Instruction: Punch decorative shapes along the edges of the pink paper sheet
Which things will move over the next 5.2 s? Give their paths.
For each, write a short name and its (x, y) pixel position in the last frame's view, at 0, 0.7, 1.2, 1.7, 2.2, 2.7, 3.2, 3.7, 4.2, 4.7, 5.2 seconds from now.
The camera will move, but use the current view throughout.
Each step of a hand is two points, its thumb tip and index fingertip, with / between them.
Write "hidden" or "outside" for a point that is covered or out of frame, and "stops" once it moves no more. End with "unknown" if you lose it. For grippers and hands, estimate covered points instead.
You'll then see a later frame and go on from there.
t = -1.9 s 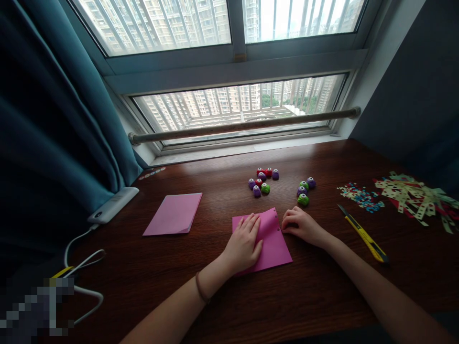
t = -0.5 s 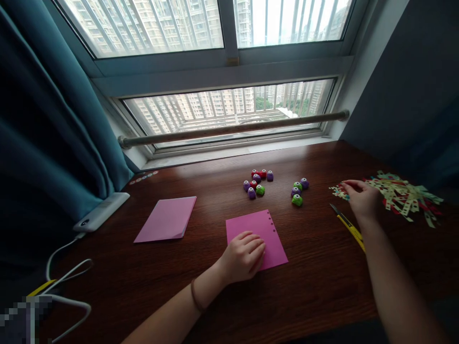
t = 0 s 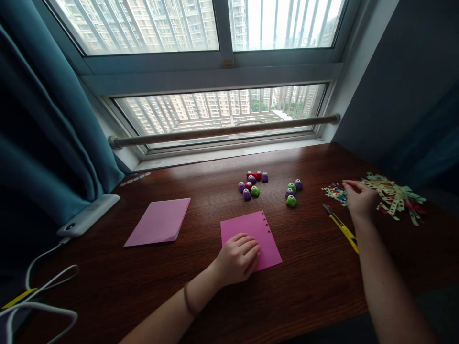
purple craft punch: (265, 177) (265, 177) (265, 177) (265, 177) (265, 177) (265, 177) (265, 177) (264, 178) (274, 209) (276, 232) (276, 231)
left hand: (256, 256)/(264, 252) (255, 256)/(264, 252) (256, 256)/(263, 253) (255, 255)/(263, 250) (256, 256)/(263, 252) (256, 255)/(263, 251) (254, 252)/(261, 248) (254, 251)/(260, 247) (261, 259)/(256, 228) (262, 262)/(257, 227) unknown
right hand: (345, 183)/(345, 182) (343, 187)/(341, 188) (332, 190)/(329, 185) (294, 200)/(289, 197) (296, 199)/(292, 193) (283, 199)/(279, 197) (265, 185)/(264, 177) (262, 184)/(262, 179) (274, 212)/(278, 206) (282, 234)/(274, 228) (278, 239)/(275, 230)

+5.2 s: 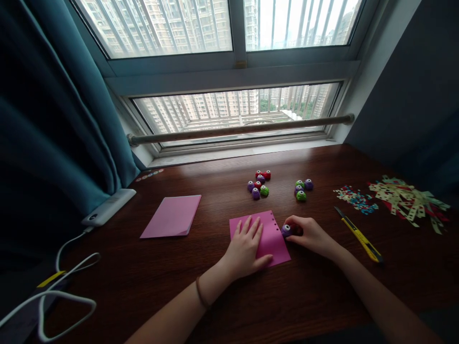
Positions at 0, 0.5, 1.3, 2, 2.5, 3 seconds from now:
purple craft punch: (286, 230) (285, 234) (284, 236) stops
right hand: (288, 238)/(285, 229) (288, 242)/(285, 231) (288, 241)/(282, 233) (284, 242)/(279, 235) (284, 244)/(279, 230) (291, 223)/(287, 215)

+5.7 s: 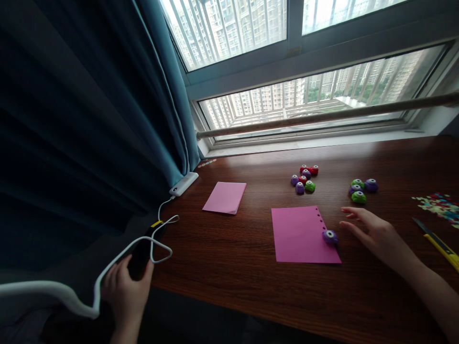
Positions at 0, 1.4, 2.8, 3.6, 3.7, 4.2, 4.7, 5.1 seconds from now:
right hand: (344, 226)/(343, 211) (340, 230)/(336, 217) (338, 233)/(333, 217) (334, 238)/(328, 225) (334, 239)/(328, 225) (327, 228)/(324, 212) stops

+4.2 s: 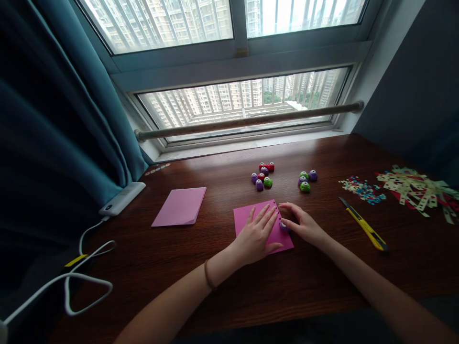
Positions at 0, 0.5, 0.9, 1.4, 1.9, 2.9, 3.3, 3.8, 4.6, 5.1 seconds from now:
purple craft punch: (284, 226) hidden hidden hidden (285, 226) (303, 207) (307, 195) stops
left hand: (283, 247)/(280, 214) (290, 246)/(291, 219) (289, 245)/(290, 220) (288, 244)/(290, 220) (281, 238)/(279, 211) unknown
right hand: (282, 220)/(280, 206) (283, 220)/(280, 208) (283, 220)/(280, 208) (283, 220)/(281, 209) (283, 217)/(284, 207) (301, 210)/(301, 204) (306, 198)/(311, 191) (291, 213)/(292, 215) (279, 224)/(281, 225) (284, 221)/(285, 223)

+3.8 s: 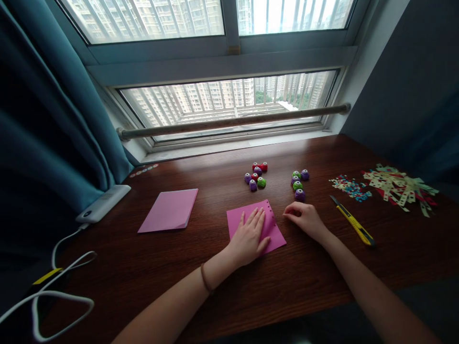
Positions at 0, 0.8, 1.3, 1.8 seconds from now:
right hand: (285, 213)/(286, 215) (274, 224)/(275, 225) (278, 221)/(279, 223) (314, 189)/(315, 191)

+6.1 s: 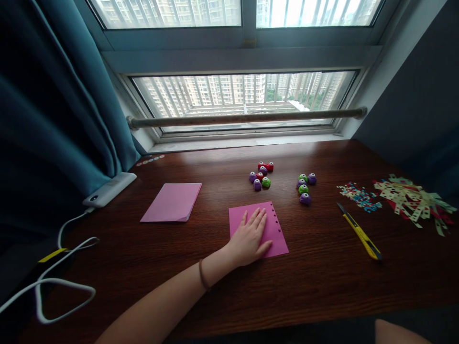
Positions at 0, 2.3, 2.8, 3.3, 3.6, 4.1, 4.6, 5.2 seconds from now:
green craft punch: (266, 183) (266, 183) (267, 183) (290, 228) (288, 229) (288, 229) (287, 231) (283, 236)

